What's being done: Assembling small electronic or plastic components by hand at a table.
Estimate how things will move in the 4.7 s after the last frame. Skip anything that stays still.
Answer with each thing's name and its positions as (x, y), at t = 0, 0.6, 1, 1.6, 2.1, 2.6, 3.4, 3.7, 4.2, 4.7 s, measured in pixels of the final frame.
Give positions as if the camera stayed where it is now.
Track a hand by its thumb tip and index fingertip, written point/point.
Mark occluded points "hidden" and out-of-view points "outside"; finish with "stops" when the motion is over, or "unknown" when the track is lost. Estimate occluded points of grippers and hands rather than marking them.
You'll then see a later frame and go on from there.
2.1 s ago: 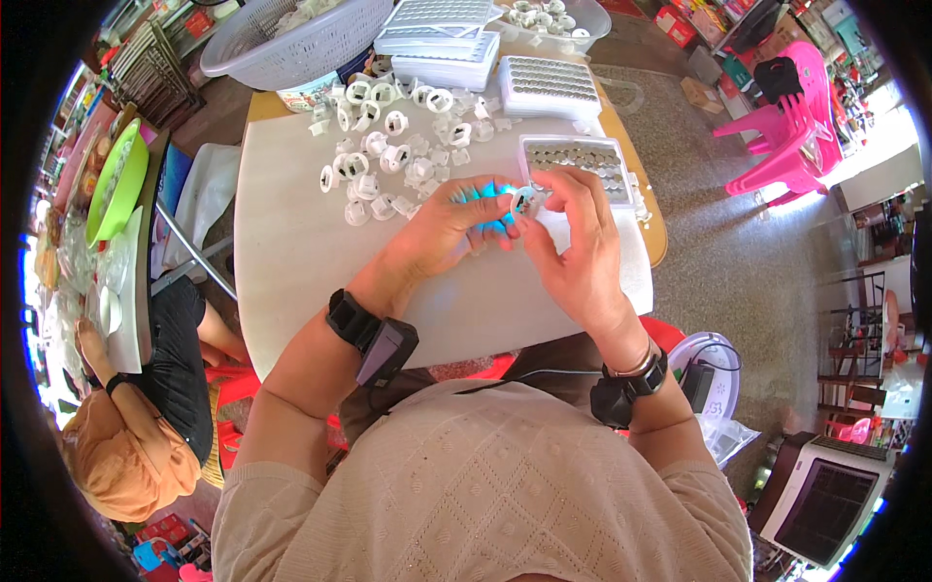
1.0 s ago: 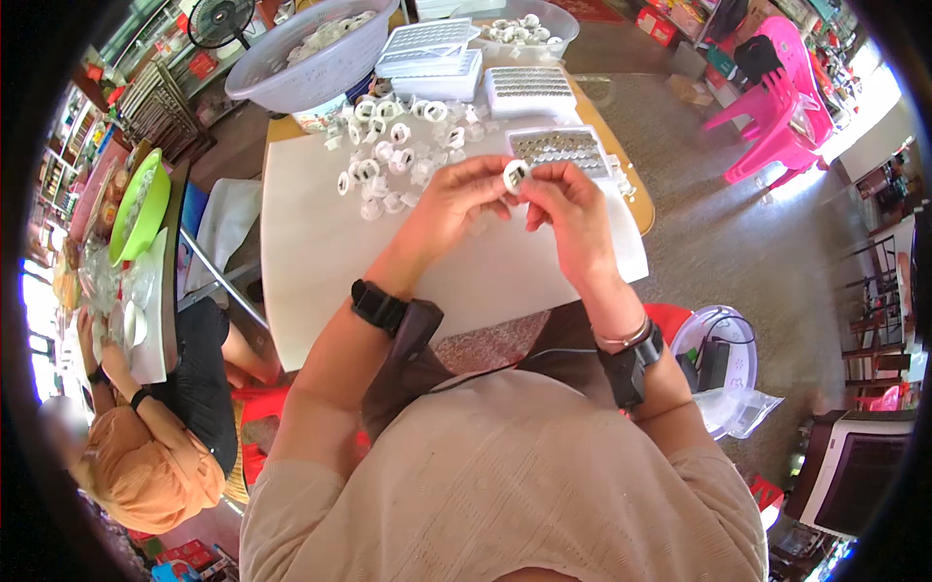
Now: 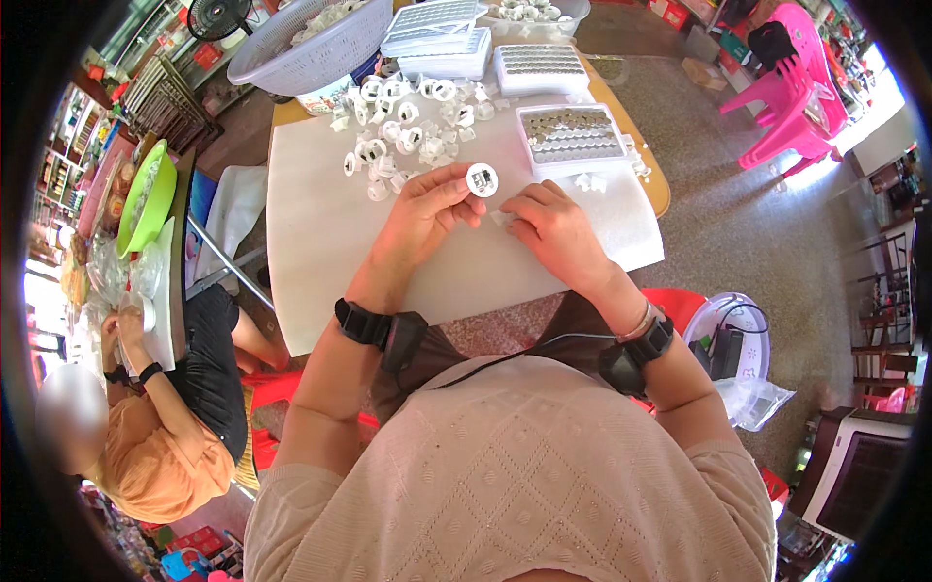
white round plastic LED housing: (482, 179) (486, 184) (485, 185) (491, 184) (492, 194) (506, 74) hidden hidden hidden hidden
white round plastic LED housing: hidden hidden hidden hidden hidden hidden hidden hidden (506, 195) (508, 165)
small translucent plastic cover: (501, 218) (492, 185) (491, 185) (493, 185) (493, 195) hidden hidden hidden hidden hidden
left hand: (463, 182)/(482, 171) (469, 188)/(489, 174) (468, 187)/(489, 176) (476, 188)/(483, 172) (489, 201)/(486, 194) (500, 79)/(503, 77) (384, 162)/(382, 152) (402, 139)/(400, 127) (490, 193)/(499, 179) (499, 170)/(517, 158)
right hand: (521, 221)/(513, 212) (511, 193)/(510, 184) (507, 194)/(508, 182) (503, 191)/(505, 186) (508, 199)/(508, 184) (515, 211)/(512, 203) (516, 210)/(510, 207) (515, 213)/(511, 209) (518, 203)/(517, 187) (551, 184)/(546, 190)

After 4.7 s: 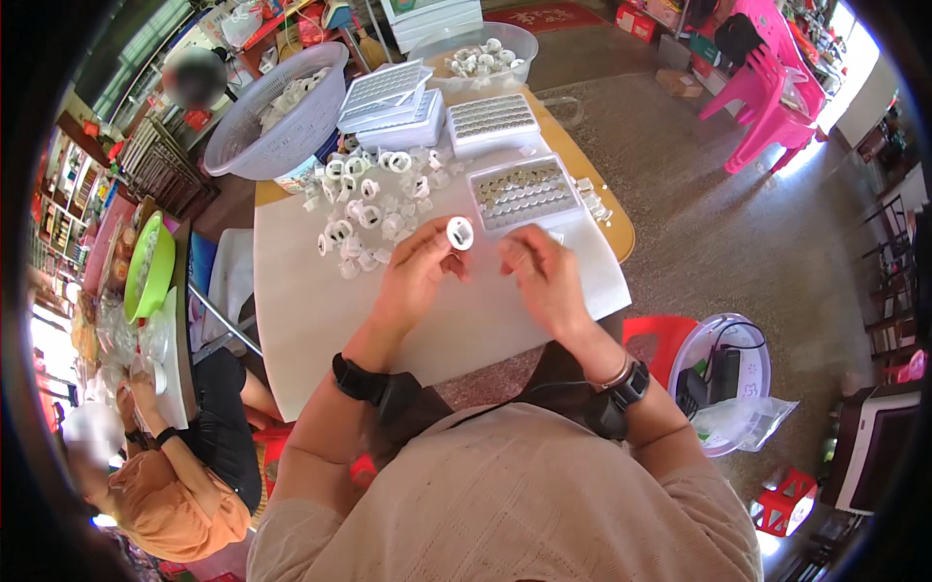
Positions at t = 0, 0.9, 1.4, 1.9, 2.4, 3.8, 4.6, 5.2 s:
white round plastic LED housing: (460, 233) (469, 235) (469, 230) (474, 242) (473, 238) (478, 258) (477, 249) (470, 247)
silver button cell battery: hidden hidden (497, 201) (475, 240) hidden hidden hidden hidden
left hand: (451, 241)/(470, 224) (451, 232)/(478, 224) (451, 231)/(474, 227) (459, 238)/(482, 233) (456, 236)/(478, 230) (468, 250)/(492, 248) (462, 241)/(487, 237) (465, 244)/(489, 241)
right hand: (503, 247)/(501, 252) (545, 184)/(539, 180) (506, 209)/(504, 201) (483, 243)/(485, 237) (544, 200)/(542, 193) (488, 259)/(487, 245) (484, 253)/(477, 233) (486, 252)/(480, 233)

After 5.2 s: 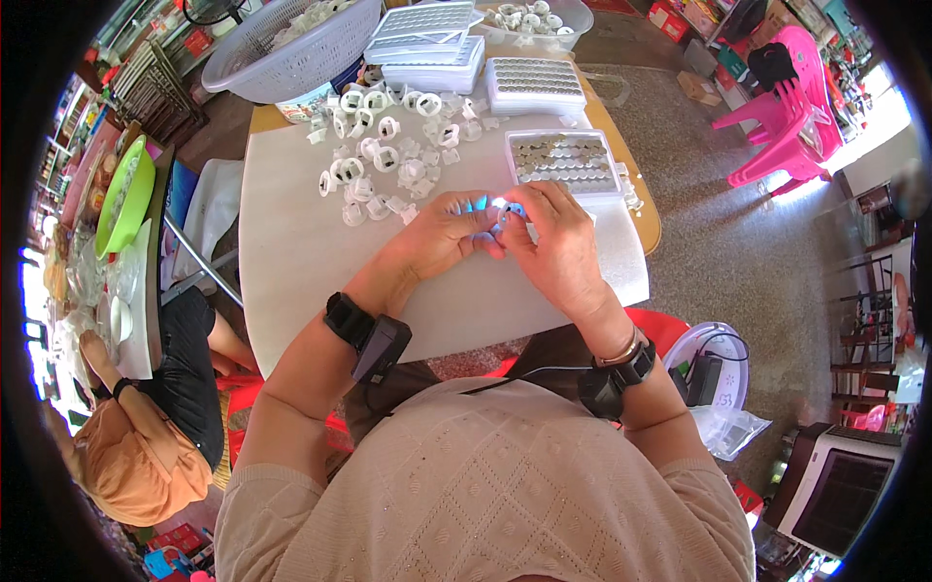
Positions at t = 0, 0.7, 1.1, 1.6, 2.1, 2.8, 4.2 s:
white round plastic LED housing: (499, 212) (507, 209) (517, 197) (437, 148) (390, 174) (447, 174) (479, 219)
small translucent plastic cover: hidden hidden hidden hidden hidden (482, 250) (487, 221)
left hand: (494, 208)/(517, 209) (493, 197)/(516, 204) (496, 197)/(524, 197) (419, 150)/(441, 155) (370, 177)/(390, 178) (425, 181)/(451, 166) (468, 219)/(484, 209)
right hand: (516, 221)/(516, 200) (509, 224)/(510, 189) (527, 202)/(529, 190) (593, 194)/(588, 189) (453, 219)/(448, 211) (503, 246)/(492, 236) (506, 230)/(506, 219)

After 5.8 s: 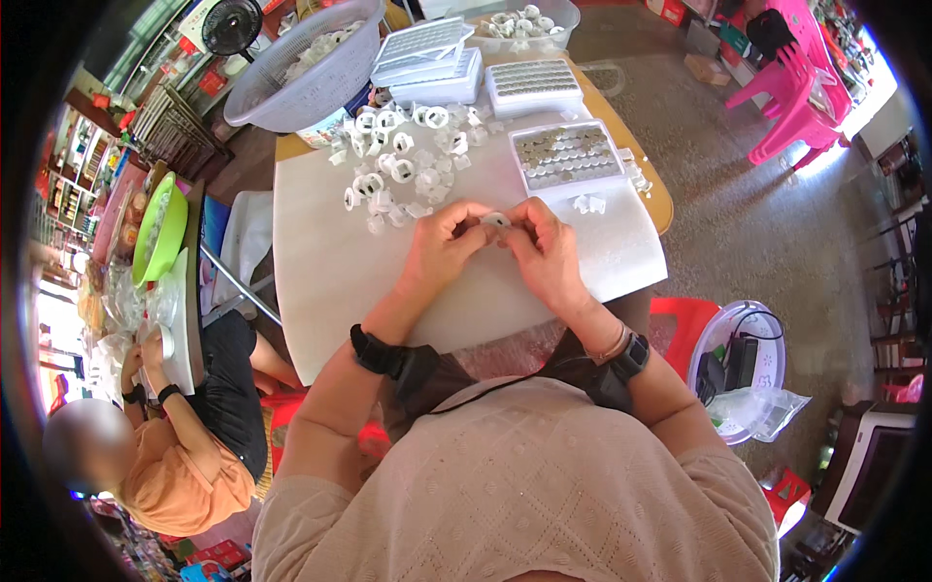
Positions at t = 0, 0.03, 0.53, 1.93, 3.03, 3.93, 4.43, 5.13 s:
white round plastic LED housing: (495, 223) (496, 223) (504, 34) hidden hidden hidden hidden hidden
white round plastic LED housing: hidden hidden hidden (453, 229) (489, 229) (488, 206) (506, 202) (507, 208)
left hand: (489, 231)/(492, 218) (489, 232)/(492, 219) (496, 44)/(498, 38) (431, 225)/(438, 208) (479, 230)/(494, 216) (479, 210)/(495, 199) (485, 199)/(512, 192) (493, 203)/(518, 198)
right hand: (507, 230)/(512, 224) (507, 232)/(511, 225) (510, 244)/(505, 234) (509, 238)/(505, 229) (516, 229)/(513, 220) (530, 220)/(525, 214) (576, 174)/(576, 175) (519, 208)/(522, 201)

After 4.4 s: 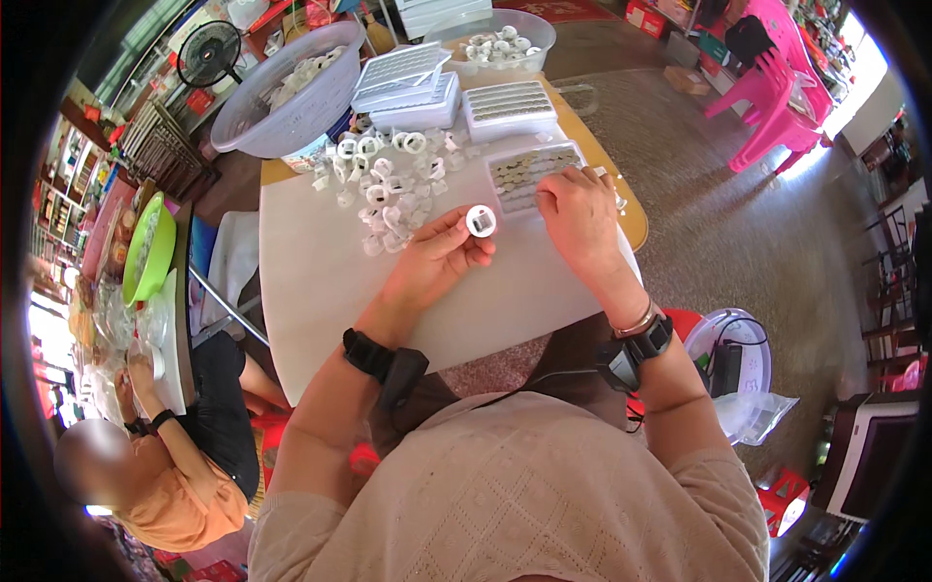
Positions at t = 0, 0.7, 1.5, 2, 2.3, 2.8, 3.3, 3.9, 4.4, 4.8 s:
white round plastic LED housing: (481, 221) (482, 227) (478, 216) (477, 216) (477, 217) (486, 231) (488, 241) (489, 242) (483, 230) (488, 231)
left hand: (460, 219)/(486, 212) (468, 223)/(493, 216) (459, 213)/(484, 209) (462, 215)/(483, 211) (464, 221)/(485, 209) (474, 231)/(495, 222) (477, 237)/(499, 229) (477, 237)/(499, 232) (466, 227)/(488, 225) (470, 229)/(490, 226)
right hand: (549, 191)/(549, 192) (493, 227)/(495, 220) (529, 173)/(532, 172) (499, 211)/(498, 205) (491, 219)/(489, 210) (497, 231)/(492, 216) (498, 239)/(496, 231) (498, 240)/(500, 233) (498, 228)/(491, 215) (499, 231)/(491, 217)

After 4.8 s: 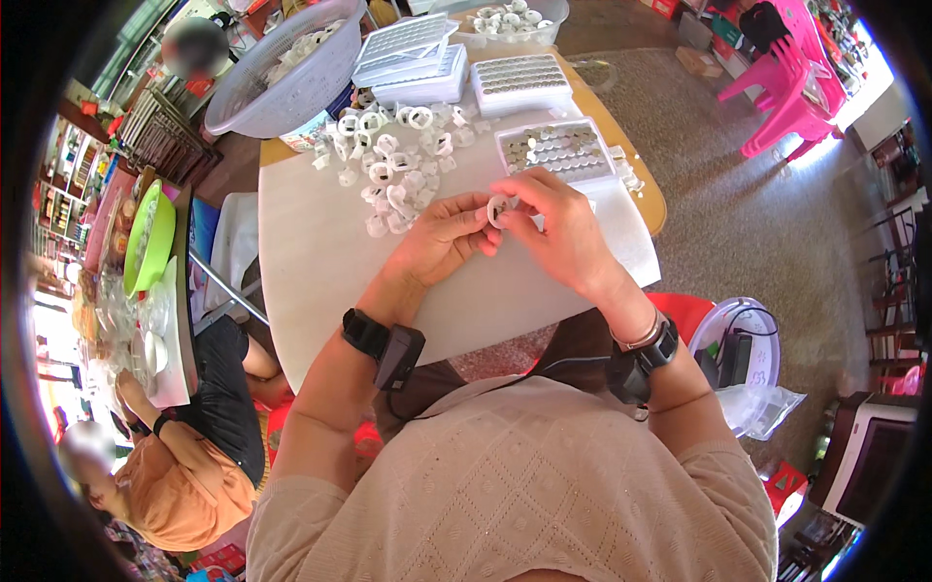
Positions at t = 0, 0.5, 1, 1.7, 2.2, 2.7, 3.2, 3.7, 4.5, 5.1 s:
white round plastic LED housing: (499, 211) (492, 213) (495, 212) (503, 207) (388, 189) (392, 223) (400, 224) (399, 226) (438, 210) (443, 209)
small translucent plastic cover: hidden hidden hidden hidden hidden hidden (461, 208) (486, 256) (489, 265) (475, 269)
left hand: (481, 209)/(501, 205) (483, 209)/(501, 205) (481, 206)/(500, 199) (483, 201)/(506, 192) (368, 200)/(384, 182) (376, 230)/(393, 214) (381, 233)/(399, 214) (381, 233)/(398, 216) (418, 215)/(438, 201) (423, 214)/(442, 201)
right hand: (512, 212)/(504, 196) (506, 218)/(504, 200) (502, 227)/(494, 196) (519, 204)/(519, 196) (471, 200)/(461, 187) (464, 220)/(453, 210) (478, 216)/(468, 204) (507, 254)/(502, 248) (511, 263)/(501, 253) (499, 266)/(488, 262)

